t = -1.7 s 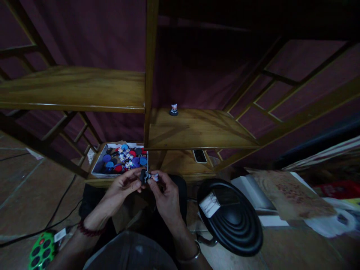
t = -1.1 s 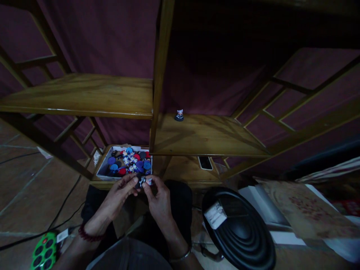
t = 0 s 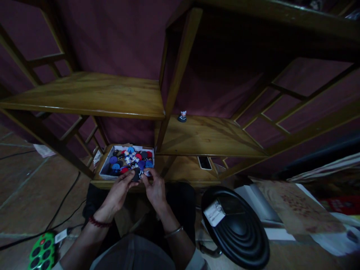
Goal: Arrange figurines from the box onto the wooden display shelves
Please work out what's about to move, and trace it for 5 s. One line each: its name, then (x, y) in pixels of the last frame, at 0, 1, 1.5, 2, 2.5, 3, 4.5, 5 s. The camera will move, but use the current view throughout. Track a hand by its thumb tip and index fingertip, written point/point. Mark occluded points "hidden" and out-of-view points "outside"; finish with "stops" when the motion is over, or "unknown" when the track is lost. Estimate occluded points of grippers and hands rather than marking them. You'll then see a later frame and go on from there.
white-haired figurine on dark round base: (141, 174) (146, 174) (147, 174) (145, 175) (138, 167) (138, 165) stops
left hand: (137, 173)/(137, 173) (140, 176)/(142, 167) (140, 176)/(141, 167) (139, 176)/(140, 166) (135, 165)/(134, 164) unknown
right hand: (144, 175)/(143, 172) (149, 175)/(148, 172) (149, 176)/(147, 172) (146, 175)/(143, 171) (140, 167)/(138, 163) (142, 165)/(140, 162) (140, 164)/(136, 162) (140, 163)/(137, 161)

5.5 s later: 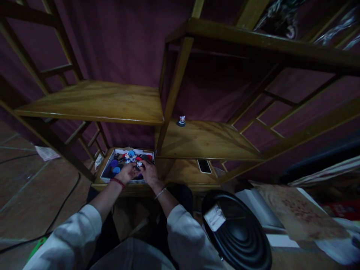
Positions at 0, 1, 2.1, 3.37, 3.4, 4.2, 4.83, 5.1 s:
white-haired figurine on dark round base: (138, 168) (141, 174) (179, 181) (202, 136) (202, 135) (200, 128) (197, 126) (198, 126)
left hand: (138, 166)/(138, 163) (139, 170)/(139, 167) (176, 180)/(177, 174) (198, 141)/(204, 137) (198, 141)/(204, 137) (190, 136)/(192, 131) (183, 129)/(177, 122) (186, 127)/(180, 121)
right hand: (141, 168)/(138, 162) (142, 177)/(143, 167) (177, 186)/(178, 175) (198, 142)/(198, 137) (198, 141)/(198, 136) (197, 133)/(198, 129) (195, 129)/(196, 126) (195, 130)/(196, 126)

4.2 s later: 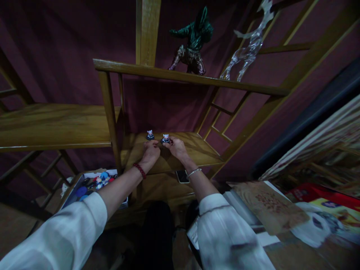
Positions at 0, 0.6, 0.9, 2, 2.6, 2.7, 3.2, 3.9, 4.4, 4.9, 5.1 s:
left hand: (156, 148)/(158, 143) (150, 142)/(145, 135) (153, 139)/(148, 134) (153, 141)/(150, 136) (153, 141)/(146, 130) (153, 142)/(146, 130) (153, 142)/(146, 132) stops

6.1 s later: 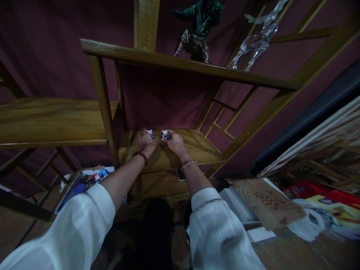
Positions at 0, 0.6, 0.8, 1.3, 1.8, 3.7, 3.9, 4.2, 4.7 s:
left hand: (152, 139)/(146, 131) (152, 140)/(145, 130) (152, 141)/(145, 130) (154, 150)/(154, 139) (154, 173)/(163, 169) (88, 196)/(93, 192) (82, 195)/(80, 194) (86, 196)/(84, 193) (83, 194)/(89, 189)

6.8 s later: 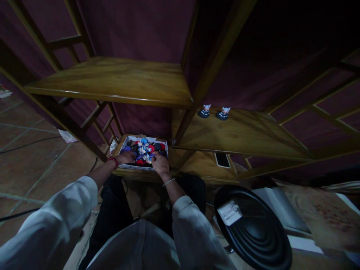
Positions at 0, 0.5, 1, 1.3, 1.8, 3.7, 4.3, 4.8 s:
left hand: (134, 162)/(135, 161) (140, 158)/(139, 158) (143, 159)/(142, 157) (139, 153)/(140, 153) (138, 149)/(138, 148) (139, 161)/(143, 159) (146, 160)/(146, 157) (144, 160)/(147, 158)

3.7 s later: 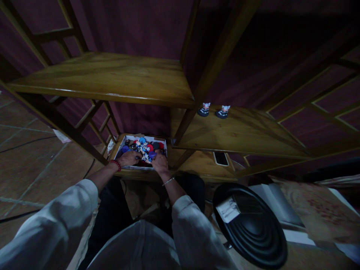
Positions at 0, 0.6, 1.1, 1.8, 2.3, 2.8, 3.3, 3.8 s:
left hand: (138, 160)/(142, 158) (145, 160)/(145, 157) (143, 160)/(146, 158) (141, 158)/(144, 158) (138, 156)/(141, 155) (143, 152)/(145, 146) (138, 155)/(143, 153) (136, 154)/(139, 154)
right hand: (154, 159)/(154, 153) (152, 159)/(150, 153) (151, 158)/(147, 151) (153, 160)/(155, 153) (149, 161)/(146, 160) (147, 162)/(148, 165) stops

